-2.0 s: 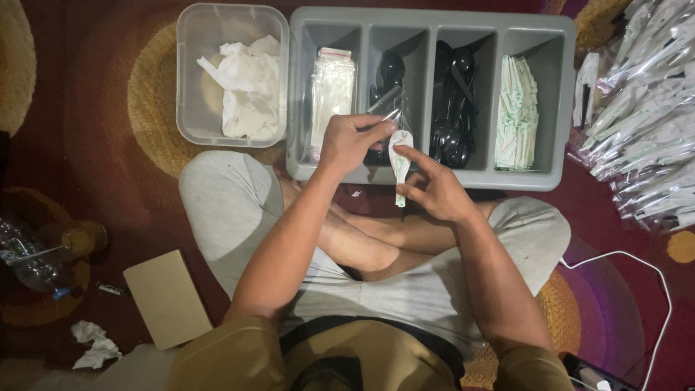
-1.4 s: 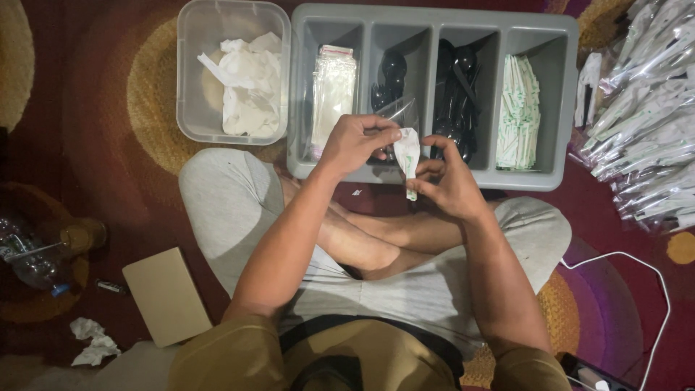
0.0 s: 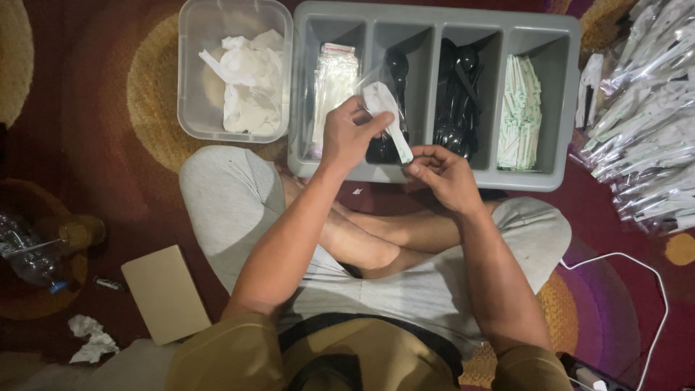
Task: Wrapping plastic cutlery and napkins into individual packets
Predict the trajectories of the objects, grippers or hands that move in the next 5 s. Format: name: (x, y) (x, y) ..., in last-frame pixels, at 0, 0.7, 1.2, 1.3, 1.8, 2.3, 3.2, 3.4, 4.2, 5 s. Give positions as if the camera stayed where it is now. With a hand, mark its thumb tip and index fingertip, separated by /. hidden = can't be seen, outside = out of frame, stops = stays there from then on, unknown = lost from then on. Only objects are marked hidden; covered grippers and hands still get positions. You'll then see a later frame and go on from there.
napkin-wrapped cutlery bundle with toothpick: (389, 118) (396, 114) (403, 108) (396, 111) (390, 110) (392, 112) (405, 100) (400, 97) (444, 148) (432, 114)
clear plastic sleeve: (386, 112) (393, 107) (400, 104) (396, 107) (390, 110) (394, 115) (406, 113) (402, 111) (437, 155) (426, 123)
left hand: (396, 115)/(384, 108) (404, 121)/(389, 114) (408, 121)/(393, 107) (399, 116)/(386, 104) (406, 118)/(397, 117) (407, 120)/(398, 119) (424, 146)/(416, 136) (422, 143)/(414, 135) (417, 187)/(408, 182) (400, 163)/(396, 156)
right hand: (407, 170)/(409, 152) (413, 154)/(413, 152) (419, 151)/(416, 152) (415, 153)/(412, 153) (415, 168)/(421, 152) (409, 176)/(427, 137) (414, 165)/(433, 134) (411, 179)/(430, 130) (484, 134)/(479, 110) (503, 127)/(512, 108)

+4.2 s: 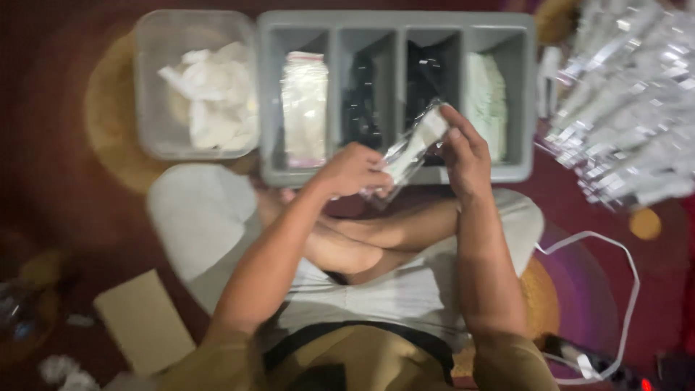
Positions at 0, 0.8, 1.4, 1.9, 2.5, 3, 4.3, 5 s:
napkin-wrapped cutlery bundle with toothpick: (415, 147) (399, 115) (41, 148) (37, 191) (345, 100) (502, 122) hidden hidden
clear plastic sleeve: (408, 154) (394, 124) (53, 156) (56, 201) (346, 117) (494, 132) hidden hidden
left hand: (392, 188)/(383, 184) (373, 166)/(369, 159) (113, 209)/(112, 195) (104, 224)/(105, 223) (348, 167)/(346, 162) (459, 170)/(448, 165) (367, 181)/(360, 178) (322, 161)/(316, 144)
right hand: (451, 130)/(444, 108) (470, 122)/(477, 103) (444, 141)/(439, 131) (432, 137)/(430, 130) (406, 163)/(404, 151) (495, 189)/(492, 152) (519, 154)/(534, 131) (430, 154)/(428, 141)

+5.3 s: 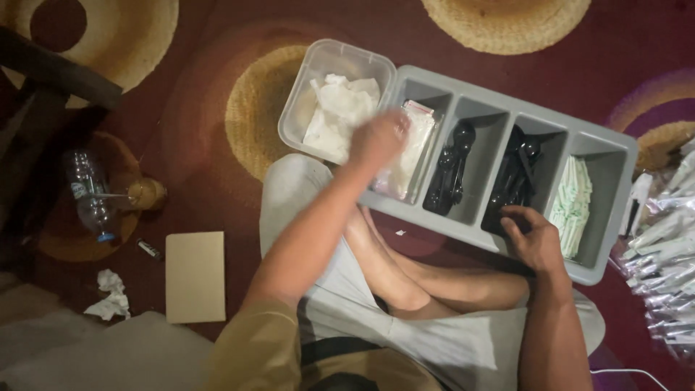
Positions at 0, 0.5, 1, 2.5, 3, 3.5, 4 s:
white paper napkin: (344, 100) (344, 95) (448, 180) (491, 218) (462, 189) (482, 223) (483, 232)
left hand: (404, 127)/(405, 127) (339, 97)/(338, 101) (447, 174)/(440, 170) (473, 240)/(464, 228) (461, 194)/(458, 186) (472, 233)/(467, 224) (479, 248)/(473, 237)
right hand: (504, 222)/(505, 211) (501, 222)/(504, 209) (500, 215)/(500, 199) (516, 215)/(538, 211) (474, 221)/(468, 217) (505, 208)/(499, 204) (508, 212)/(497, 212)

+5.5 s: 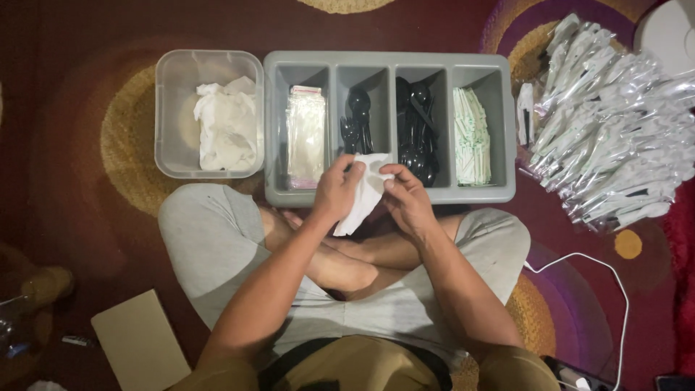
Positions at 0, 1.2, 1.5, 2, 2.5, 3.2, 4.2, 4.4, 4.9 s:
white paper napkin: (366, 192) (470, 154) (471, 156) (460, 158) (466, 146) (424, 160) (414, 173) (417, 171) (420, 178)
black plastic fork: hidden hidden hidden hidden hidden (416, 203) (397, 192) (398, 192) (401, 198)
left hand: (363, 165)/(362, 162) (367, 149)/(361, 150) (368, 152)/(364, 151) (372, 143)/(368, 150) (386, 169)/(379, 164) (394, 188)/(386, 167) (397, 202)/(388, 182) (397, 202)/(390, 183) (401, 207)/(392, 190)
right hand: (386, 182)/(383, 170) (478, 166)/(505, 136) (482, 165)/(505, 134) (480, 168)/(492, 135) (473, 170)/(491, 133) (418, 173)/(445, 139) (422, 170)/(445, 140) (434, 164)/(455, 140) (442, 160)/(470, 142)

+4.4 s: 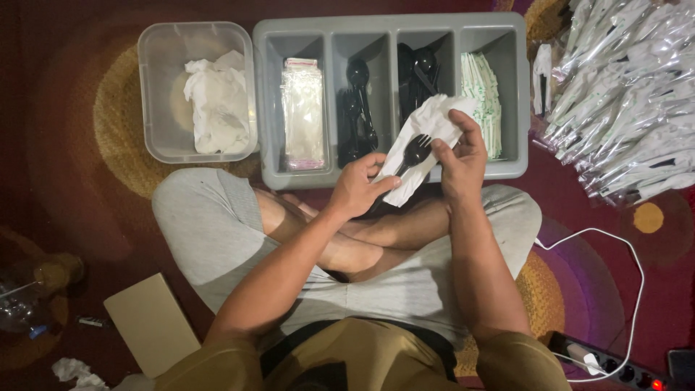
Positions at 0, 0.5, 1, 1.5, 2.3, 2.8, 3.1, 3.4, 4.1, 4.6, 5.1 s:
white paper napkin: (419, 147) (423, 155) (396, 146) (392, 137) (396, 137) (380, 153) (385, 154) (384, 154) (379, 158) (378, 164) (377, 164)
black plastic fork: (400, 171) (403, 177) (382, 172) (380, 167) (382, 176) (384, 181) stops
left hand: (399, 181)/(391, 161) (403, 186)/(393, 168) (385, 163)/(380, 154) (381, 156)/(375, 148) (384, 155)/(367, 138) (363, 140)/(357, 132) (373, 150)/(372, 144) (371, 149)/(377, 145) (368, 150)/(355, 124) (370, 152)/(360, 129) (371, 151)/(364, 137)
right hand: (438, 139)/(461, 112) (447, 135)/(478, 114) (403, 162)/(408, 138) (425, 167)/(416, 132) (391, 167)/(386, 141) (378, 182)/(375, 168) (378, 181)/(374, 167) (380, 182)/(375, 169) (378, 181)/(378, 151) (381, 174)/(383, 144) (377, 176)/(376, 143)

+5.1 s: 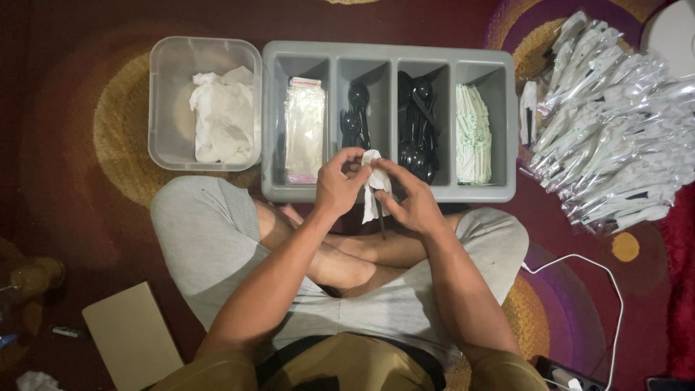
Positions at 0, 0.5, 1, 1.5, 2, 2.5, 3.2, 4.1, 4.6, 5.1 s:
white paper napkin: (376, 181) (376, 182) (367, 176) (366, 172) (364, 173) (364, 177) (370, 177) (398, 154) (402, 149) (397, 149)
black plastic fork: (379, 201) (381, 200) (374, 193) (373, 188) (370, 188) (369, 190) (373, 194) (390, 169) stops
left hand: (369, 169)/(363, 155) (372, 166)/(364, 155) (357, 158)/(353, 154) (348, 150)/(345, 148) (350, 151)/(347, 147) (355, 153)/(352, 149) (367, 158)/(364, 150) (377, 175)/(381, 167) (380, 179)/(383, 167) (385, 186)/(378, 162)
right hand: (376, 192)/(377, 161) (376, 194)/(378, 159) (372, 190)/(384, 153) (382, 185)/(385, 178) (377, 191)/(379, 197) (367, 201)/(376, 198) (367, 207)/(369, 170) (381, 182)/(401, 143) (376, 187)/(406, 134) (375, 197)/(398, 143)

